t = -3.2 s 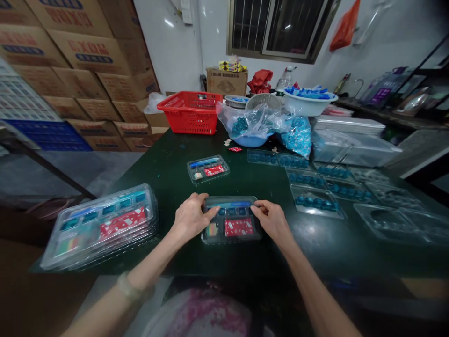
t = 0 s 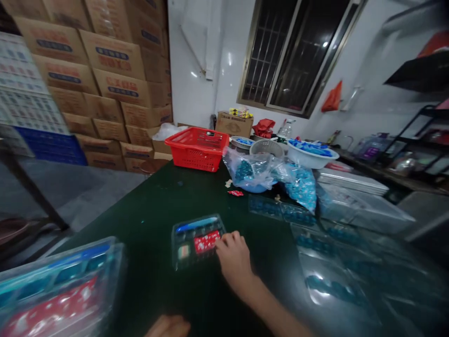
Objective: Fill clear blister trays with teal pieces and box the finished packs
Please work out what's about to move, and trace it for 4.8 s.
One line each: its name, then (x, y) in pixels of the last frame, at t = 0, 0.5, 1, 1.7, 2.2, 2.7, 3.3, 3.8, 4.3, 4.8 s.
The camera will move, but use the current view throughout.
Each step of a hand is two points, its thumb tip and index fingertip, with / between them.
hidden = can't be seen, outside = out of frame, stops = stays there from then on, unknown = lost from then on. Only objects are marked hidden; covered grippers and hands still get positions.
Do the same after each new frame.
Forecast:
clear tray with blue pen and red packet: (199, 241) (229, 299) (232, 301) (230, 301) (232, 304) (231, 302) (229, 300) (229, 297) (231, 302) (231, 302)
small pastel striped bundle: (184, 252) (206, 322) (206, 325) hidden hidden hidden (207, 325) (200, 332) (198, 335) outside
right hand: (225, 247)/(220, 246) (263, 331)/(252, 316) outside/(259, 326) outside outside outside (219, 322)/(215, 335) (216, 324)/(213, 330) (218, 329)/(215, 333) (226, 325)/(225, 328)

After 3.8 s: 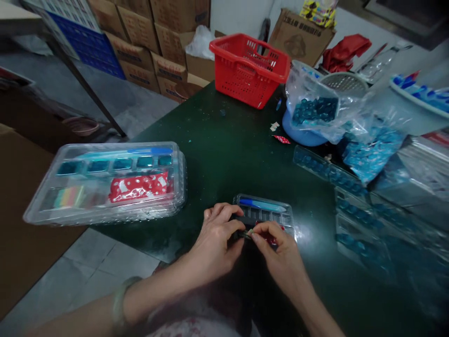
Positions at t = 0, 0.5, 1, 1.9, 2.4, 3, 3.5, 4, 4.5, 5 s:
small pastel striped bundle: (245, 235) (253, 239) (244, 242) (242, 246) (242, 253) (248, 239) (251, 245) (246, 245) (248, 237) hidden
left hand: (238, 237)/(247, 235) (248, 243)/(255, 239) (243, 244)/(246, 241) (236, 249)/(245, 243) (239, 255)/(251, 250) (247, 244)/(244, 234) (251, 242)/(249, 234) (247, 241)/(245, 238) (248, 233)/(250, 234) (247, 233)/(248, 244)
right hand: (256, 234)/(253, 237) (267, 241)/(262, 241) (276, 241)/(275, 243) (244, 263)/(247, 249) (249, 262)/(245, 248) (251, 252)/(252, 237) (250, 256)/(253, 238) (245, 254)/(247, 241) (270, 245)/(271, 230) (277, 252)/(271, 238)

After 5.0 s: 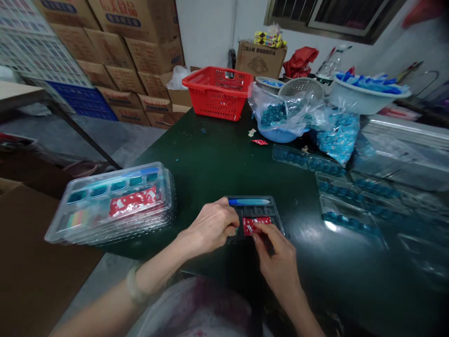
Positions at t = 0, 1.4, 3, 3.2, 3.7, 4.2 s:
clear tray with blue pen and red packet: (253, 217) (249, 216) (244, 211) stops
clear blister lid with teal pieces: (290, 155) (290, 155) (282, 157) (278, 157) (202, 224) (218, 278)
left hand: (233, 226)/(234, 235) (226, 242)/(232, 232) (217, 220)/(221, 207) (211, 222)/(215, 208) (164, 241)/(194, 192) (194, 214)/(232, 234)
right hand: (259, 236)/(253, 226) (240, 231)/(234, 230) (284, 164)/(281, 166) (284, 169)/(280, 172) (209, 266)/(199, 257) (243, 239)/(225, 234)

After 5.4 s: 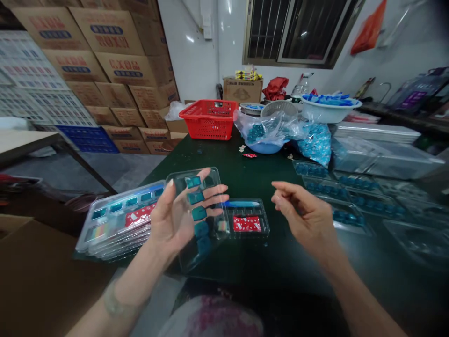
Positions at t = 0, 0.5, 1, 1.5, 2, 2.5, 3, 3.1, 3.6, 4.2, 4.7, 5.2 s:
clear tray with blue pen and red packet: (241, 218) (241, 218) (241, 218) (241, 218) (241, 218) (241, 218) (241, 218) (241, 218) (240, 217) (243, 221) (125, 197) (125, 211)
clear blister lid with teal pieces: (199, 215) (240, 208) (244, 211) (242, 209) (263, 190) (236, 214) (244, 207) (242, 201) (240, 212) (243, 215) (126, 188) (126, 202)
left hand: (176, 181)/(210, 174) (268, 228)/(258, 184) (277, 235)/(260, 194) (272, 231)/(260, 189) (288, 208)/(261, 162) (211, 177)/(228, 186) (209, 199)/(219, 195) (215, 206)/(216, 204) (218, 222)/(211, 233) (250, 245)/(246, 201) (139, 221)/(136, 168) (118, 198)/(102, 167)
right hand: (276, 202)/(271, 187) (279, 223)/(274, 218) (278, 229)/(272, 222) (278, 232)/(272, 225) (260, 236)/(273, 212) (255, 259)/(266, 233) (274, 227)/(273, 212) (274, 211)/(273, 198) (259, 203)/(260, 198) (264, 205)/(266, 200) stops

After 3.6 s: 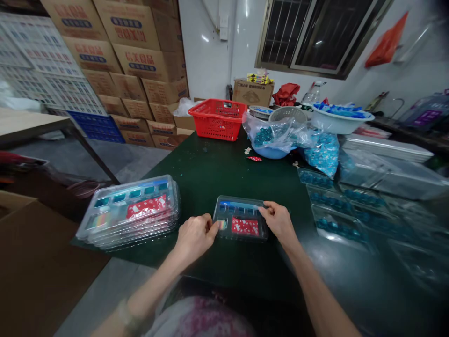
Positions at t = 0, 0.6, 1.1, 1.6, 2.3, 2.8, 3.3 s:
clear tray with blue pen and red packet: (241, 220) (244, 225) (129, 189) (128, 202) (140, 194) (177, 167) (201, 150)
small pastel striped bundle: (222, 225) hidden hidden hidden (104, 211) hidden hidden
clear blister lid with teal pieces: (241, 214) (244, 219) (132, 180) (130, 193) (139, 188) (177, 163) (202, 146)
stack of finished blister packs: (134, 218) (134, 218) (134, 218) (134, 218) (143, 214) (178, 184) (201, 164)
left hand: (218, 222)/(209, 233) (249, 250)/(248, 205) (141, 214)/(143, 160) (123, 189)/(110, 156) (122, 186)/(130, 204) unknown
right hand: (261, 208)/(262, 203) (266, 210)/(268, 205) (262, 213)/(263, 208) (265, 213)/(266, 207) (172, 182)/(161, 190) unknown

